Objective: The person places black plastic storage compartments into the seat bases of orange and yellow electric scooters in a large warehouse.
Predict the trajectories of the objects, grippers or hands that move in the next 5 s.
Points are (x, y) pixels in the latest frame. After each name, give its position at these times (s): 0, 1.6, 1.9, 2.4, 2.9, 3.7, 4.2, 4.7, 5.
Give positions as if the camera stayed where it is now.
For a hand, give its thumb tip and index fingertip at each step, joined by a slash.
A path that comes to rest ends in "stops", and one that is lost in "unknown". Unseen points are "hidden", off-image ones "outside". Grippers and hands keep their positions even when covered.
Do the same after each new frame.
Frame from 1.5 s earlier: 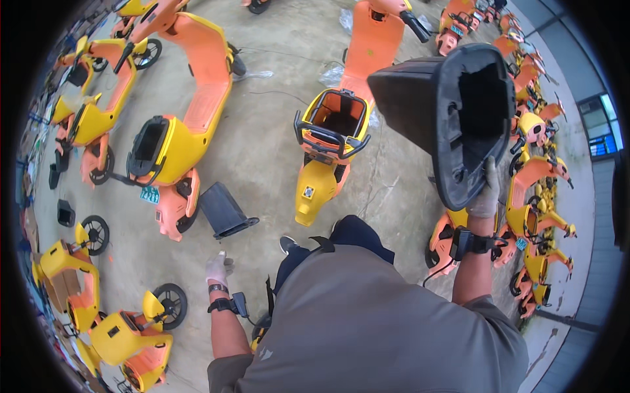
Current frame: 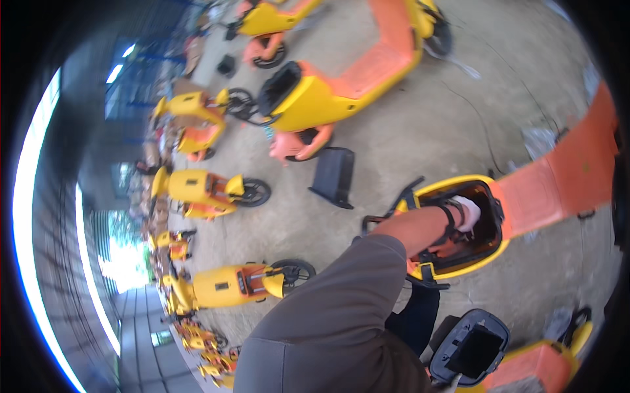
black plastic storage compartment: (468, 348) (470, 271) (441, 246) (447, 242) (464, 235) (471, 217) (466, 210) (446, 215) (460, 221)
cable with blue connector: hidden (408, 206) (409, 208) (409, 212) (427, 223) (440, 203) (440, 186) hidden hidden
left hand: (459, 225)/(462, 222) (404, 222)/(412, 215) (390, 216)/(394, 211) (395, 228)/(400, 217) (407, 211)/(414, 209) (423, 203)/(425, 182) (430, 196)/(429, 168) (409, 253)/(415, 238) (418, 234)/(423, 225)
right hand: (458, 375)/(451, 371) (488, 327)/(487, 309) (470, 293)/(467, 282) (476, 283)/(472, 281) (495, 275)/(499, 251) (529, 228)/(550, 192) (434, 195)/(429, 179) (438, 197)/(437, 181) (460, 186)/(459, 169)

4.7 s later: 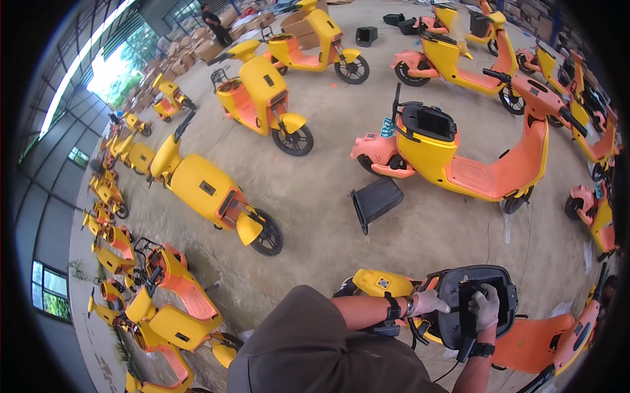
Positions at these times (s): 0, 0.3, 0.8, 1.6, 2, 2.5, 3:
black plastic storage compartment: (476, 306) (477, 313) (467, 320) (462, 316) (454, 310) stops
left hand: (449, 310)/(445, 304) (459, 304)/(457, 301) (453, 299)/(451, 284) (450, 291)/(455, 279) (417, 321)/(420, 310) (415, 314)/(420, 309) (417, 312)/(431, 300)
right hand: (479, 294)/(481, 286) (489, 298)/(492, 289) (474, 311)/(479, 304) (470, 318)/(476, 309) (465, 311)/(470, 303) (475, 322)/(478, 316) (473, 329)/(476, 324)

